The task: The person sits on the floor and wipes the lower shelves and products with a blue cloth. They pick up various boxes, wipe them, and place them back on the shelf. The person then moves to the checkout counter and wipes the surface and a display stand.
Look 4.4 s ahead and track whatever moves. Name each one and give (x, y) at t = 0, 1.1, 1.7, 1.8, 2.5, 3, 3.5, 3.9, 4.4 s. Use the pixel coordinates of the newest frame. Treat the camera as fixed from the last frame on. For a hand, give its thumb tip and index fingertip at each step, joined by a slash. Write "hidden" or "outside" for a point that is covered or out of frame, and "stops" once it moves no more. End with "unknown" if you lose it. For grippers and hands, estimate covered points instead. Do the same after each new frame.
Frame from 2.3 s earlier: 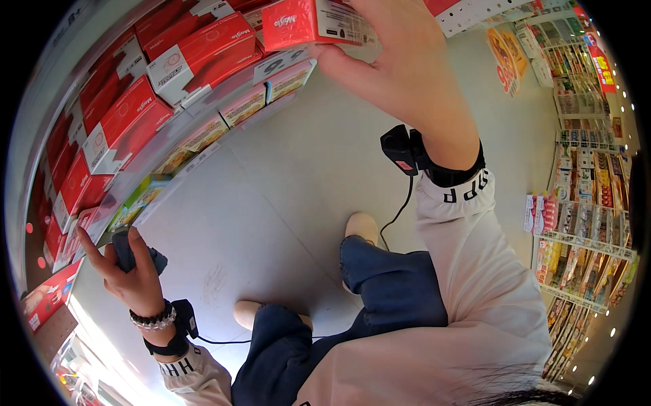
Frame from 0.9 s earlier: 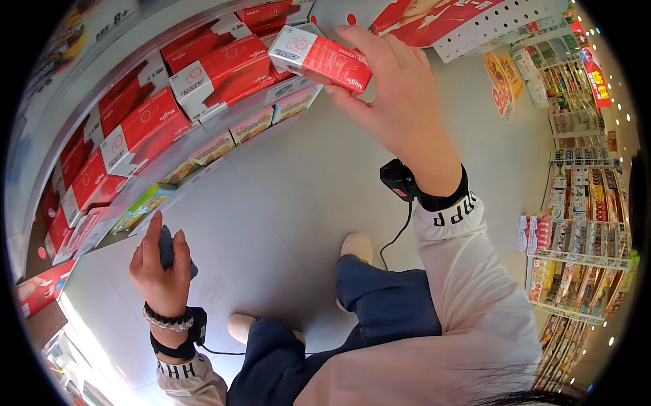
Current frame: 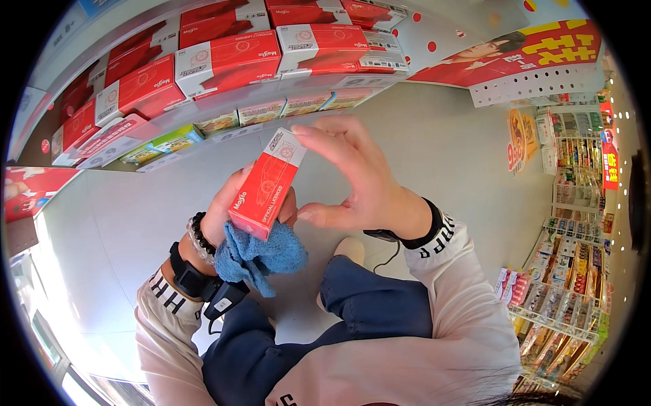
red and white Maisto toy car box: (267, 183) (421, 58) (385, 49) (385, 49) (380, 50) (381, 50) (386, 43) hidden hidden
blue cleaning cloth: (259, 256) (268, 241) (265, 243) (266, 243) (262, 242) (261, 240) (262, 251) (241, 243) (224, 243)
left hand: (250, 158)/(280, 198) (291, 206)/(288, 192) (283, 207)/(283, 199) (282, 207)/(282, 199) (279, 206)/(279, 199) (279, 205)/(279, 198) (279, 216)/(277, 211) (253, 214)/(247, 213) (226, 216)/(222, 217)
right hand: (298, 218)/(290, 143) (430, 75)/(428, 38) (396, 62)/(386, 29) (394, 62)/(384, 28) (364, 58)/(351, 26) (371, 63)/(361, 23) (376, 73)/(365, 33) (285, 201)/(262, 189) (243, 137)/(226, 101)

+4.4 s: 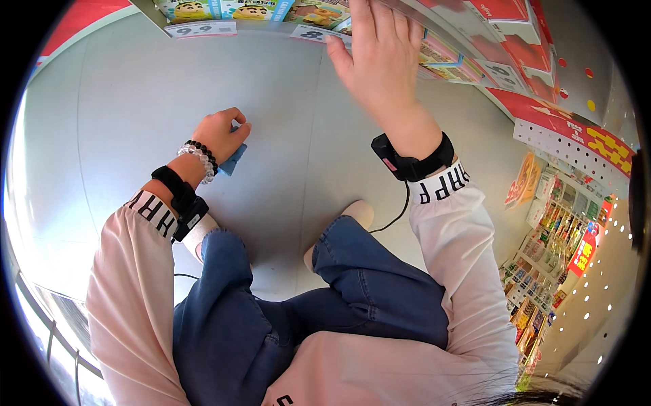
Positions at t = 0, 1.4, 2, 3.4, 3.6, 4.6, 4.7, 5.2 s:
blue cleaning cloth: (232, 157) (228, 127) (228, 127) (228, 127) (221, 128) (298, 107) (300, 119) (311, 136)
pastel Capybara box: (317, 12) (332, 11) (334, 41) (248, 189) (220, 188) (260, 143) (260, 144) (270, 172)
left hand: (247, 126)/(240, 126) (304, 21)/outside (313, 108)/(298, 43) (243, 211)/(233, 158) (228, 214)/(200, 161) (254, 156)/(232, 111) (248, 148)/(229, 112) (237, 144)/(260, 129)
right hand: (338, 41)/outside (329, 76)/(358, 21) (340, 145)/(383, 76) (273, 116)/(265, 101) (242, 132)/(229, 121) (299, 112)/(278, 117) (300, 121)/(280, 126) (305, 122)/(294, 127)

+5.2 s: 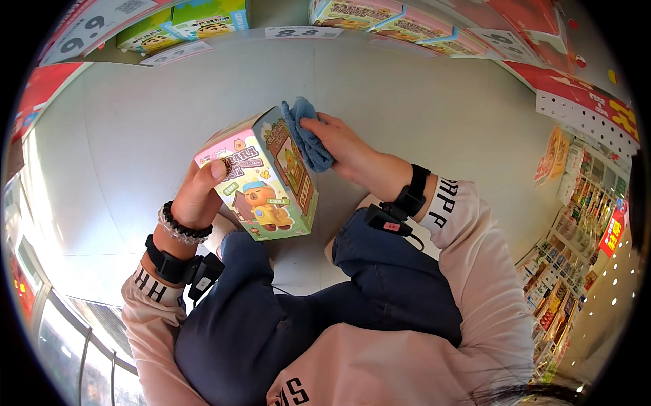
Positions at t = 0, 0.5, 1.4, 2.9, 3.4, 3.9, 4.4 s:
blue cleaning cloth: (306, 134) (288, 123) (224, 105) (221, 66) (243, 61) (244, 72) (240, 72)
pastel Capybara box: (260, 178) (255, 155) (325, 62) (286, 12) stops
pastel Capybara box: (354, 13) (354, 13) (354, 13) (354, 13) (341, 9) hidden hidden
left hand: (219, 160)/(249, 137) (241, 157)/(242, 121) (233, 101)/(217, 53) (224, 70)/(216, 9) (259, 60)/outside (256, 67)/(243, 9) (251, 71)/(232, 11)
right hand: (298, 121)/(290, 126) (296, 123)/(291, 95) (350, 104)/(377, 56) (319, 43)/(309, 13) (352, 38)/outside outside outside

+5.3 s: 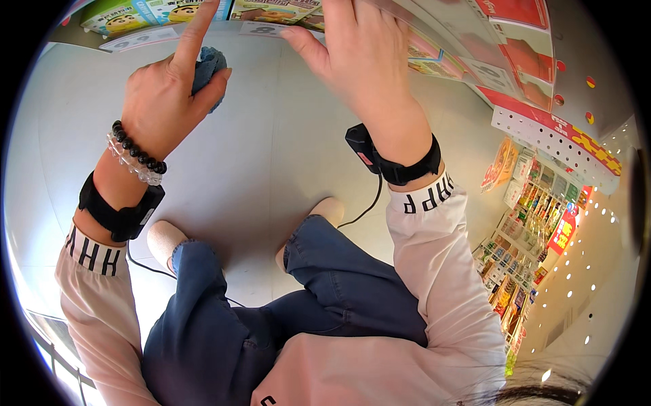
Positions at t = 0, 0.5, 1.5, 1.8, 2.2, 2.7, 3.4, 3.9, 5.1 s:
blue cleaning cloth: (209, 71) (249, 60) (249, 84) (251, 96) (191, 129) (268, 132) (208, 168) (231, 61) (237, 53)
pastel Capybara box: (317, 16) (349, 25) (323, 28) (321, 39) (305, 170) (300, 162) (308, 182) (367, 90) (349, 48)
left hand: (219, 71)/(216, 1) (255, 61)/outside (244, 88)/(285, 38) (254, 104)/(275, 53) (184, 142)/(172, 108) (256, 197)/(266, 191) (198, 103)/(214, 136) (244, 62)/outside (244, 50)/outside
right hand: (293, 20)/outside (341, 55)/(377, 6) (327, 68)/(357, 3) (327, 58)/(351, 9) (303, 199)/(335, 131) (277, 198)/(340, 87) (329, 209)/(378, 134) (367, 128)/(439, 98) (349, 69)/(392, 34)

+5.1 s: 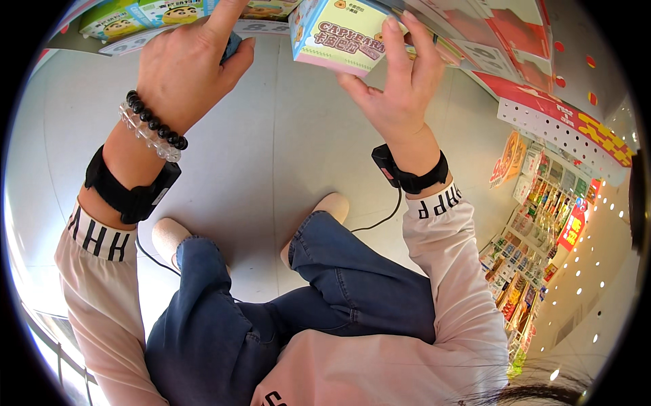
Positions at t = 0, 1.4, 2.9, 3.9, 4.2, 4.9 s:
blue cleaning cloth: (232, 46) (227, 43) (248, 126) (240, 144) stops
pastel Capybara box: (341, 35) (327, 16) (331, 0) stops
green Crayon Shin-chan box: (110, 21) (110, 21) (110, 21) (140, 4) (138, 10) (109, 35)
left hand: (239, 43)/outside (236, 38)/outside (252, 92)/(254, 77) (147, 16)/outside (136, 29)/(129, 6) (108, 62)/(106, 2)
right hand: (345, 58)/(383, 19) (354, 27)/outside (272, 147)/(267, 110) (260, 164)/(242, 139) (264, 165)/(246, 138) (260, 166)/(241, 142)

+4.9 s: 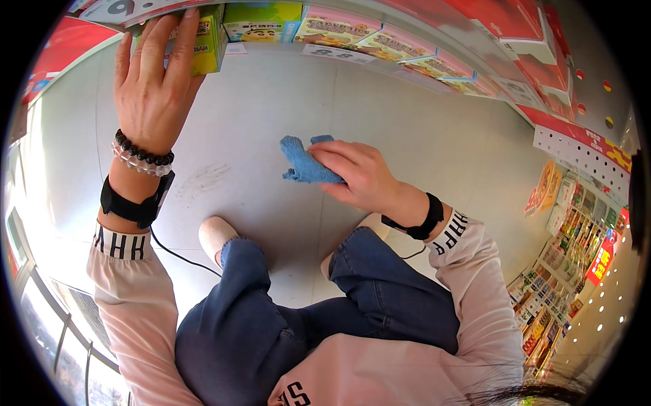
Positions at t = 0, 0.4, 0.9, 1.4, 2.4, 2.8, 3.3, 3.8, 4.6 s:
blue cleaning cloth: (308, 161) (324, 147) (287, 126) (262, 153) (273, 157) (290, 169) (261, 98) (276, 79) (283, 76)
green Crayon Shin-chan box: (195, 43) (212, 149) (244, 155) (242, 150) (194, 100) (193, 62) (189, 51) (204, 42) (176, 35)
left hand: (190, 67)/(197, 11) (213, 180)/(194, 135) (242, 180)/(225, 128) (247, 173)/(230, 134) (182, 138)/(151, 104) (176, 97)/(148, 50) (179, 79)/(141, 31) (194, 67)/(151, 18) (249, 40)/outside
right hand: (325, 182)/(314, 159) (329, 165)/(325, 130) (292, 146)/(281, 111) (268, 184)/(251, 176) (260, 175)/(261, 96) (274, 173)/(268, 136) (251, 107)/(265, 25) (276, 83)/(292, 10) (278, 77)/(291, 1)

